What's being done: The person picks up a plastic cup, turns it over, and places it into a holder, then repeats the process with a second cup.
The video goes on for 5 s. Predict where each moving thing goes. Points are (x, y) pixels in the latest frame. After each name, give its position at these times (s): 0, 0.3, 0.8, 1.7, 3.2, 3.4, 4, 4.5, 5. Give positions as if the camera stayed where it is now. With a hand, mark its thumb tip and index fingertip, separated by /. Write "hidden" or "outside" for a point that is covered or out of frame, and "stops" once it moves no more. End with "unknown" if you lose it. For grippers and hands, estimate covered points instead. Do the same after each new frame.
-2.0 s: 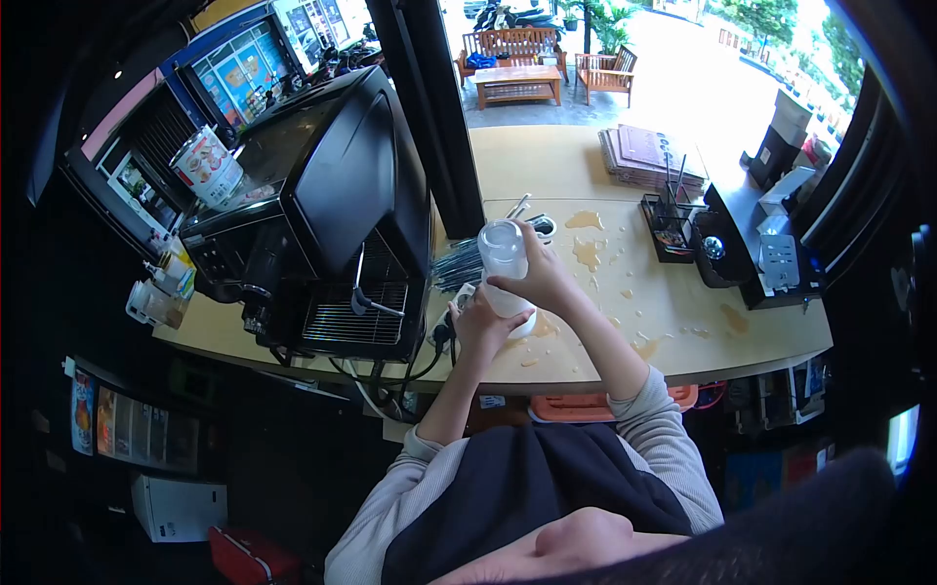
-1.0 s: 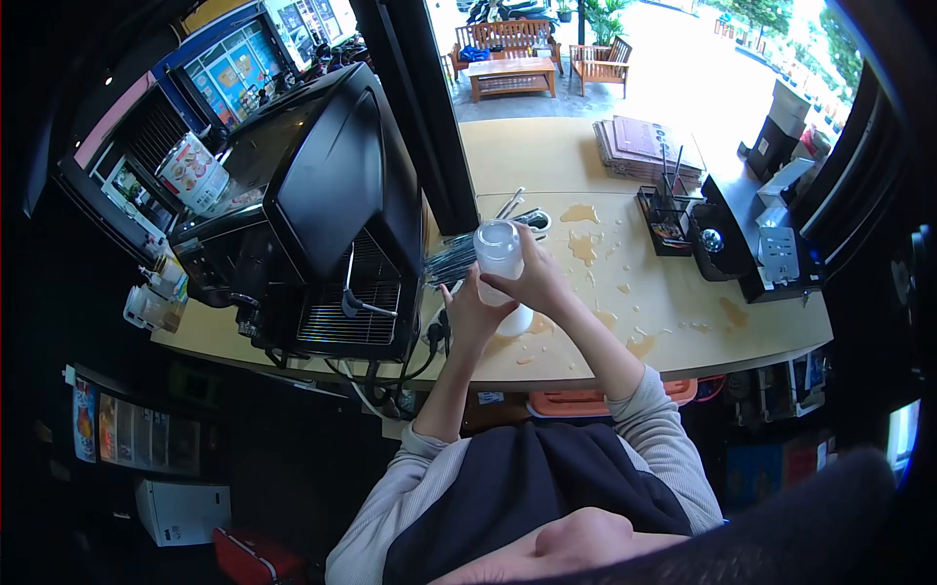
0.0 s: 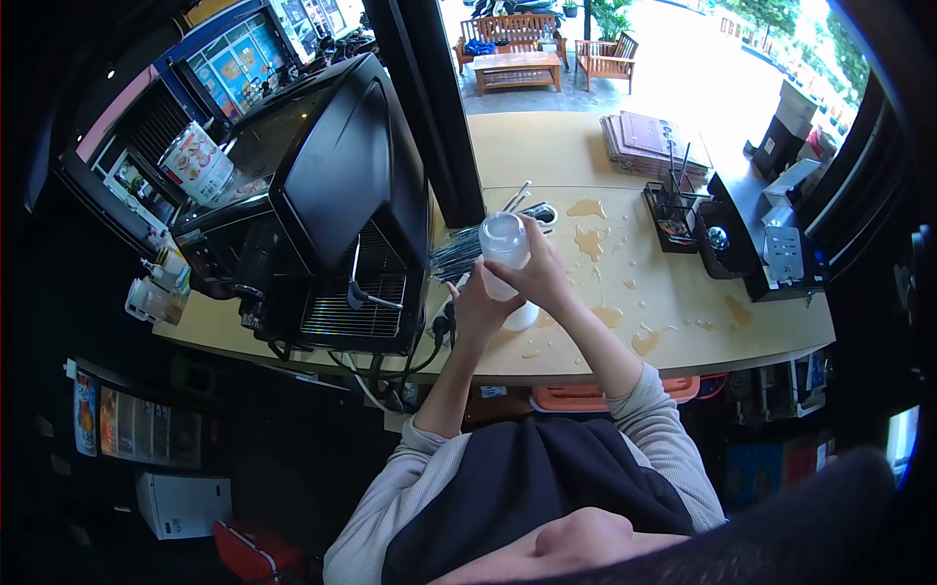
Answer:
clear plastic cup: (504, 244) (515, 222) (579, 248) (470, 416) (225, 497) (210, 480) (187, 428) (178, 399) (187, 343)
left hand: (530, 296)/(483, 251) (530, 292)/(486, 263) (488, 297)/(475, 276) (430, 413)/(427, 388) (223, 512)/(218, 501) (208, 494)/(204, 484) (182, 432)/(183, 421) (172, 399)/(174, 390) (181, 347)/(185, 338)
right hand: (487, 259)/(512, 213) (496, 237)/(528, 188) (555, 263)/(608, 210) (458, 423)/(482, 376) (230, 507)/(213, 479) (216, 489)/(199, 462) (189, 437)/(182, 411) (178, 406)/(176, 382) (185, 349)/(188, 327)

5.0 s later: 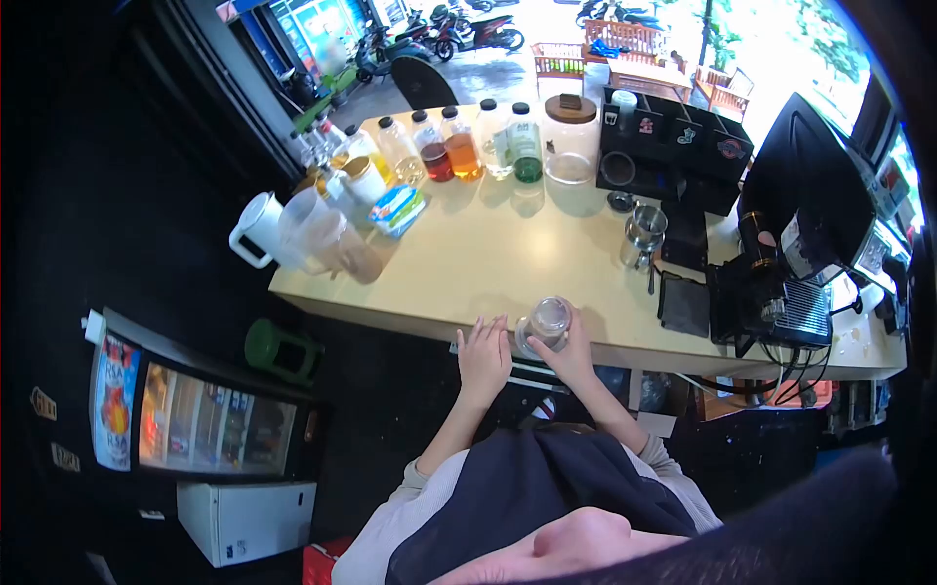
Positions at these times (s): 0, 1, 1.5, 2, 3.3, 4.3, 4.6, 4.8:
clear plastic cup: (545, 326) (602, 178) (628, 87) (625, 74) (620, 94) (625, 100) stops
left hand: (504, 331)/(502, 313) (574, 168)/(575, 157) (578, 146)/(579, 139) (582, 165)/(584, 160) (587, 179)/(589, 176) (549, 258)/(553, 241) (542, 269)/(547, 248) (539, 293)/(543, 270)
right hand: (531, 337)/(561, 295) (588, 191)/(625, 157) (619, 95)/(649, 70) (618, 78)/(638, 59) (619, 95)/(628, 89) (560, 277)/(572, 234) unknown

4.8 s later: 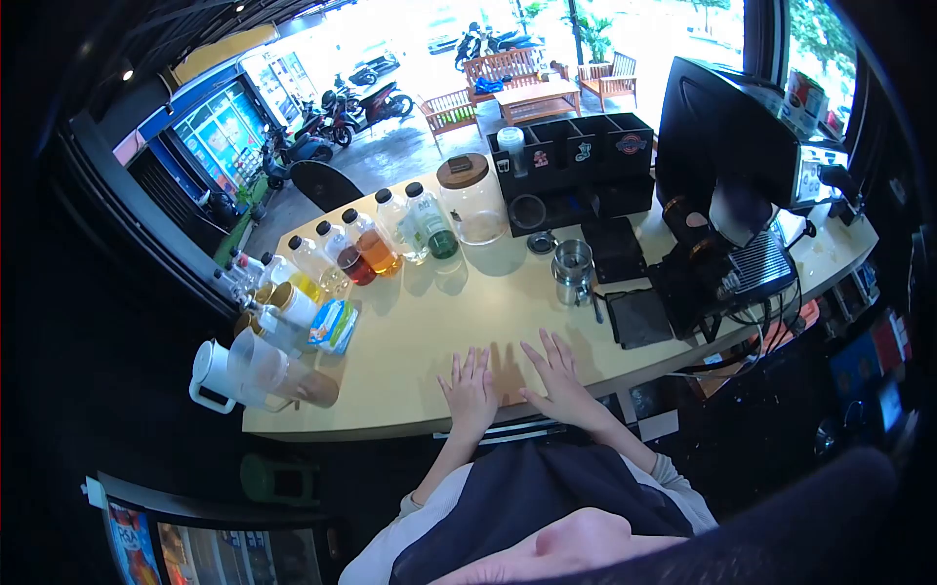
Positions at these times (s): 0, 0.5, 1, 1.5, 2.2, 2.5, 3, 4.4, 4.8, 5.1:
left hand: (488, 371)/(484, 346) (515, 484)/(511, 458) (613, 518)/(618, 492) (775, 501)/(783, 479) (823, 446)/(821, 431) (845, 390)/(842, 378) (835, 309)/(831, 297) (813, 240)/(795, 219) stops
right hand: (523, 388)/(525, 341) (552, 500)/(557, 455) (647, 551)/(673, 513) (783, 521)/(813, 483) (828, 469)/(843, 437) (843, 411)/(853, 381) (839, 335)/(843, 304) (824, 207)/(818, 186) stops

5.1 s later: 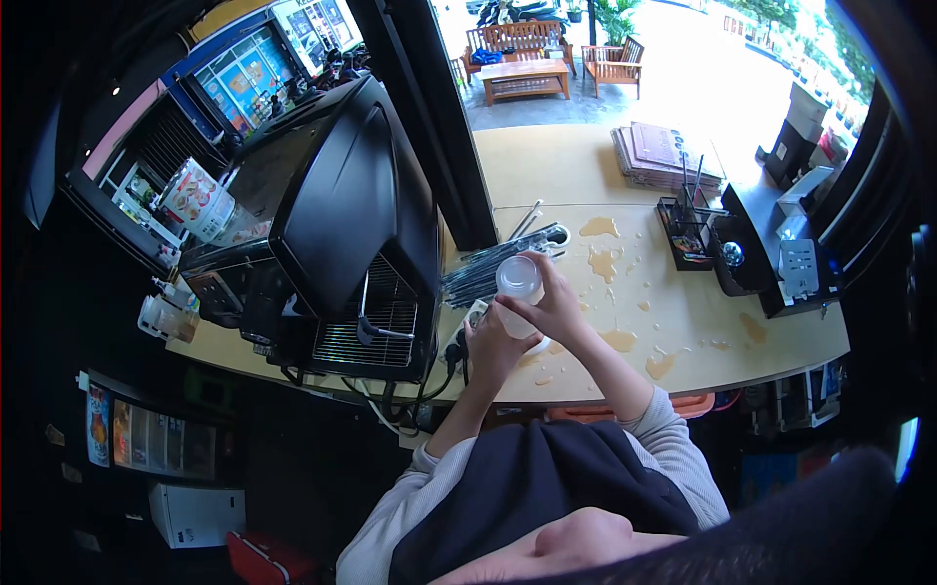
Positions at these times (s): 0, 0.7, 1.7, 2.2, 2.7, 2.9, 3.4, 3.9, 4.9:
clear plastic cup: (518, 285) (518, 283) (518, 280) (516, 280) (521, 257) (521, 262) stops
left hand: (539, 335)/(499, 297) (540, 329)/(498, 295) (542, 327)/(494, 295) (542, 328)/(493, 292) (542, 326)/(499, 298) (542, 325)/(499, 297) (545, 317)/(500, 273) (545, 315)/(509, 276) (543, 309)/(495, 276)
right hand: (497, 297)/(524, 251) (496, 295)/(518, 245) (503, 292)/(515, 246) (502, 286)/(511, 245) (511, 257)/(521, 214) (508, 269)/(525, 219) (507, 288)/(529, 235) (506, 284)/(528, 236) (503, 274)/(527, 223)

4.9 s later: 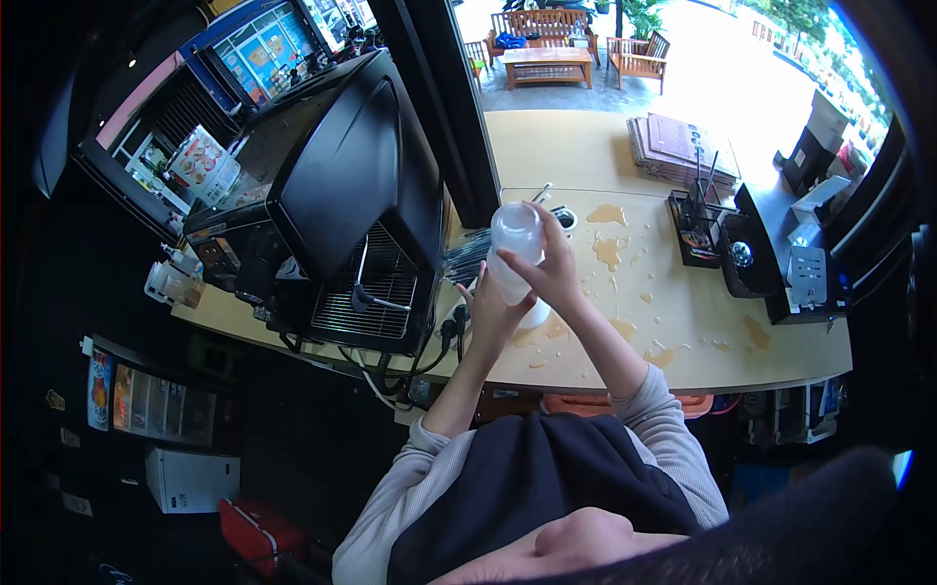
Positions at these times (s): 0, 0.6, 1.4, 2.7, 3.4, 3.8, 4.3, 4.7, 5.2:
clear plastic cup: (515, 241) (600, 246) (434, 456) (263, 520) (210, 470) (200, 430) (192, 394) (204, 343) (212, 280)
left hand: (540, 290)/(495, 253) (529, 312)/(490, 276) (461, 441)/(447, 413) (278, 527)/(272, 515) (220, 478)/(219, 470) (206, 436)/(209, 428) (199, 395)/(203, 388) (210, 348)/(215, 339) (219, 283)/(226, 274)
right hand: (500, 250)/(527, 200) (601, 250)/(637, 210) (424, 468)/(441, 419) (277, 530)/(265, 497) (223, 482)/(212, 454) (207, 443)/(207, 415) (198, 406)/(201, 381) (206, 355)/(215, 331) (212, 294)/(225, 271)

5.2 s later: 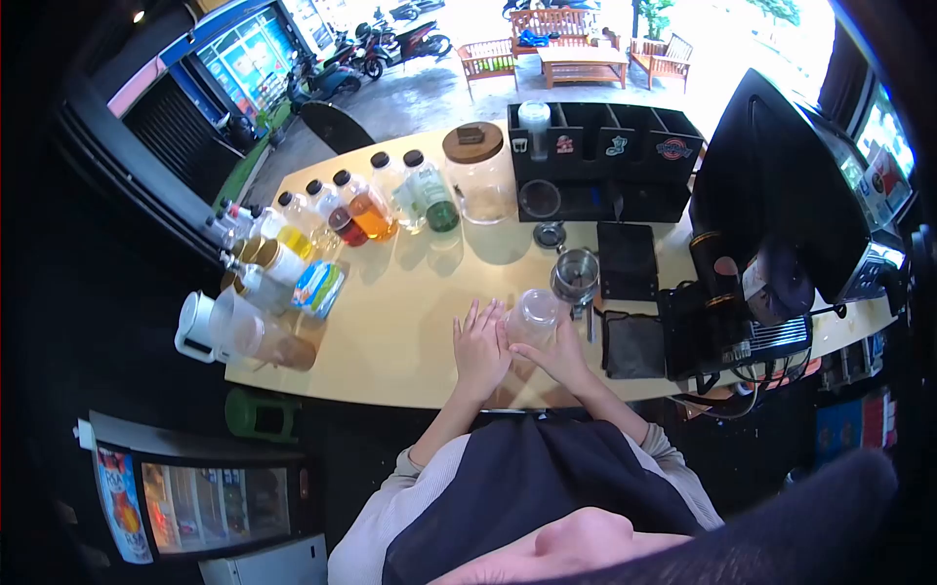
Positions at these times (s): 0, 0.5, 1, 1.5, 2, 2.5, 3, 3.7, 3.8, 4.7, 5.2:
clear plastic cup: (533, 317) (543, 217) (558, 114) (532, 96) (531, 108) stops
left hand: (500, 320)/(500, 301) (515, 229)/(511, 209) (512, 222)/(512, 209) (510, 227)/(508, 219) (518, 233)/(517, 225) unknown
right hand: (511, 347)/(537, 294) (522, 239)/(553, 193) (543, 118)/(593, 89) (525, 100)/(544, 69) (525, 109)/(535, 92) (523, 108)/(531, 97) (527, 114)/(534, 93) (496, 291)/(495, 246) (503, 313)/(507, 271) (497, 441)/(519, 394) (510, 549)/(534, 515)

